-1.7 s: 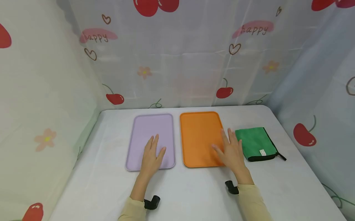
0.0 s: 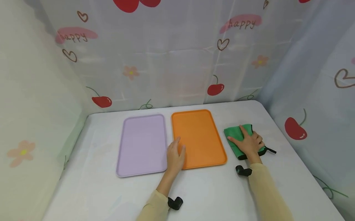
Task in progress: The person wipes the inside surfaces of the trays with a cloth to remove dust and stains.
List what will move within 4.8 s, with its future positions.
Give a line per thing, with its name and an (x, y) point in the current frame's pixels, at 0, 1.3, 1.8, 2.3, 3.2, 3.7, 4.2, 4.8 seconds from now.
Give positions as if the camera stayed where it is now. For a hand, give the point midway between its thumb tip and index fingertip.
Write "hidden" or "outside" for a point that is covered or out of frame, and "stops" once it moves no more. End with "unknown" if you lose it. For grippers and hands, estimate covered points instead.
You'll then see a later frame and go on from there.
orange tray: (198, 139) (199, 140) (198, 141) (199, 141) (203, 144) stops
green cloth with black trim: (244, 142) (240, 144) (238, 145) (246, 141) (231, 120) (229, 119) (225, 120) (215, 120)
left hand: (183, 142) (178, 141) (179, 143) (176, 138) (178, 143) stops
right hand: (237, 131) (236, 134) (235, 135) (244, 128) (229, 105) (225, 104) (221, 105) (211, 105)

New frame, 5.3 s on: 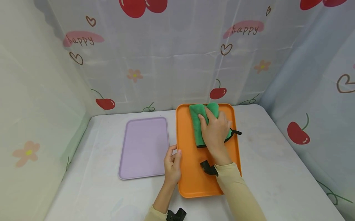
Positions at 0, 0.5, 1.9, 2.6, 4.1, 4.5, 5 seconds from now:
green cloth with black trim: (209, 125) (196, 128) (213, 128) (224, 128) (194, 138) (195, 138) (202, 136)
right hand: (204, 111) (190, 115) (207, 115) (220, 115) (186, 125) (187, 125) (195, 122)

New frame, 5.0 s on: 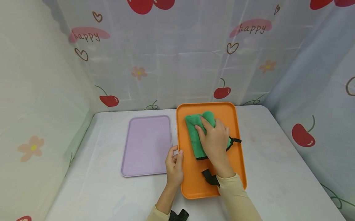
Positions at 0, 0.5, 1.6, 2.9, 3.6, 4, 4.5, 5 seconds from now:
green cloth with black trim: (206, 135) (225, 134) (221, 138) (199, 144) (212, 142) (226, 140) (227, 141) (220, 142)
right hand: (199, 122) (220, 120) (217, 123) (192, 130) (206, 128) (222, 126) (224, 126) (216, 127)

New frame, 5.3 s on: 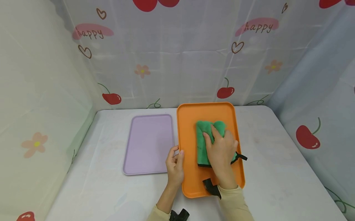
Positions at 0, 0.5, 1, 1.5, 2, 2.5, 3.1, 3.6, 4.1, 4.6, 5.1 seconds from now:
green cloth with black trim: (214, 144) (202, 146) (197, 147) (201, 147) (218, 143) (228, 143) (225, 145) (211, 149) (197, 152) (198, 152) (209, 151)
right hand: (209, 129) (195, 132) (190, 134) (194, 133) (211, 129) (225, 129) (221, 131) (204, 134) (190, 138) (191, 139) (203, 137)

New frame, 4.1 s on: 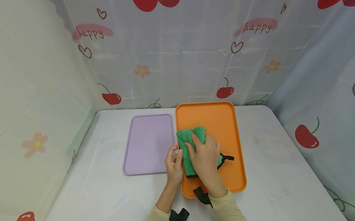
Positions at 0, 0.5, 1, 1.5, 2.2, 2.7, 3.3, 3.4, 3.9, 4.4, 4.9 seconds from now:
green cloth with black trim: (197, 152) (198, 152) (210, 150) (224, 148) (226, 149) (213, 152) (200, 155) (197, 157) (197, 157) (200, 156) (216, 154)
right hand: (190, 138) (191, 138) (203, 136) (220, 134) (223, 134) (208, 138) (192, 142) (190, 143) (189, 143) (193, 142) (210, 139)

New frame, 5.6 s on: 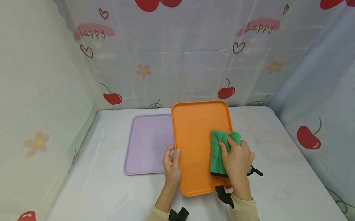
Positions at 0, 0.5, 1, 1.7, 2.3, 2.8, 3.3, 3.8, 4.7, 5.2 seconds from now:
green cloth with black trim: (229, 154) (225, 155) (212, 158) (198, 163) (199, 163) (209, 161) (223, 159) (231, 159) (219, 161) (207, 162)
right hand: (225, 138) (221, 140) (205, 143) (191, 149) (191, 149) (202, 147) (218, 143) (228, 144) (214, 145) (200, 147)

